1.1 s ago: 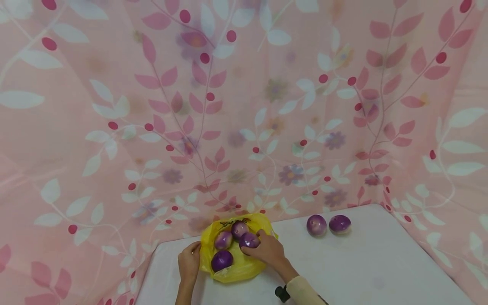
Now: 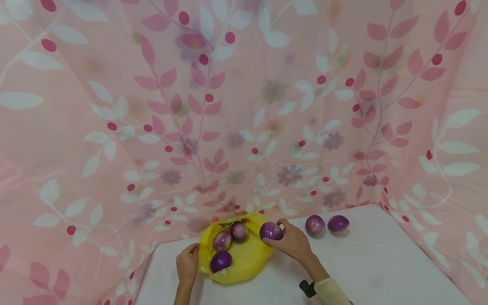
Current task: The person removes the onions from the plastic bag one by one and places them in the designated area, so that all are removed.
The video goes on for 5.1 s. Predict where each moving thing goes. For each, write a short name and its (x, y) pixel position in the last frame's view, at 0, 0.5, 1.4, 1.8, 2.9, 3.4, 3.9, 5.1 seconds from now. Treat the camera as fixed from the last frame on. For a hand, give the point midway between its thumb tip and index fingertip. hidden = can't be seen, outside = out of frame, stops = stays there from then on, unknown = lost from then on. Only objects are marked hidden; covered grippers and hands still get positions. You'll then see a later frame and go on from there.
purple onion: (271, 232) (286, 231) (312, 225) (324, 223) (358, 213) (364, 217) (363, 222) (362, 225)
right hand: (269, 234) (284, 233) (310, 227) (322, 224) (359, 214) (367, 218) (367, 224) (367, 227)

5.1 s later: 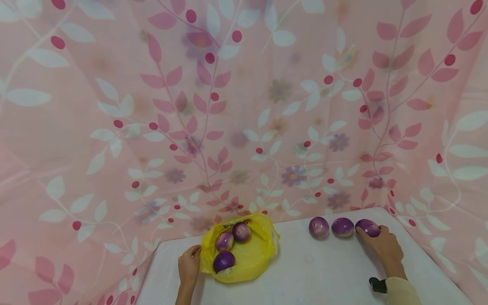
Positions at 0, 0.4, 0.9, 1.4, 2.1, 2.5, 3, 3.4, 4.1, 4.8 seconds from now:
right hand: (372, 230) (372, 228) (374, 228) (374, 229) (362, 225) (348, 227) (331, 227) (319, 229) (295, 237) (279, 241)

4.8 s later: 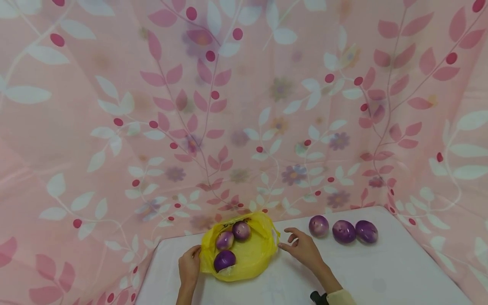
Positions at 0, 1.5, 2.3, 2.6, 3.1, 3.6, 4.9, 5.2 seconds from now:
right hand: (279, 240) (251, 250) (235, 255) (231, 254) (227, 258) (228, 261) (224, 267) (225, 267)

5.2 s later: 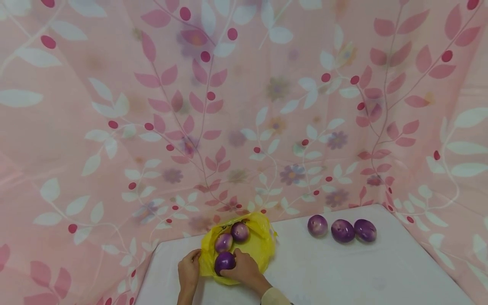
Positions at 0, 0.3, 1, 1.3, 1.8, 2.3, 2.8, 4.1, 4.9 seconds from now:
dark purple onion: (225, 263) (226, 265) (229, 264) (232, 263) (239, 261) (248, 259) (259, 257) (288, 252) (304, 250)
right hand: (224, 269) (225, 269) (229, 267) (233, 267) (241, 265) (250, 262) (263, 259) (291, 254) (308, 252)

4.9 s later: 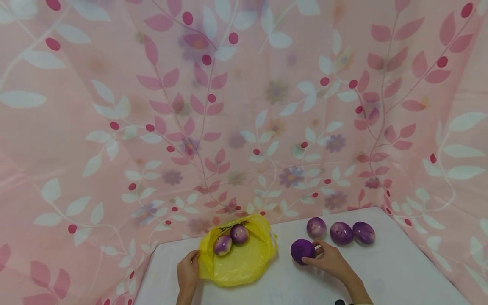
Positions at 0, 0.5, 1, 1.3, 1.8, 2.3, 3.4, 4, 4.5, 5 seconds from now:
dark purple onion: (303, 252) (310, 251) (315, 250) (317, 252) (318, 251) (321, 250) hidden (320, 249) stops
right hand: (307, 254) (314, 253) (319, 254) (321, 255) (322, 255) (325, 250) (300, 244) (285, 241) (272, 242) (261, 242)

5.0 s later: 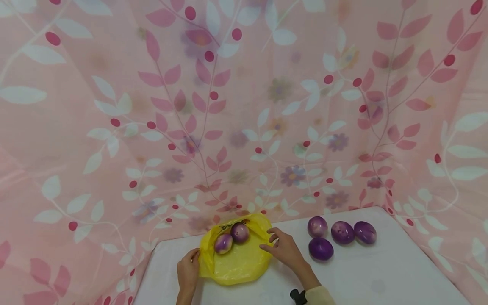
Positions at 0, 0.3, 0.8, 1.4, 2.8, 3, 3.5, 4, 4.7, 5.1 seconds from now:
right hand: (262, 241) (258, 241) (249, 241) (239, 243) (222, 242) (221, 243) (221, 243) (221, 241) (220, 242) (224, 244)

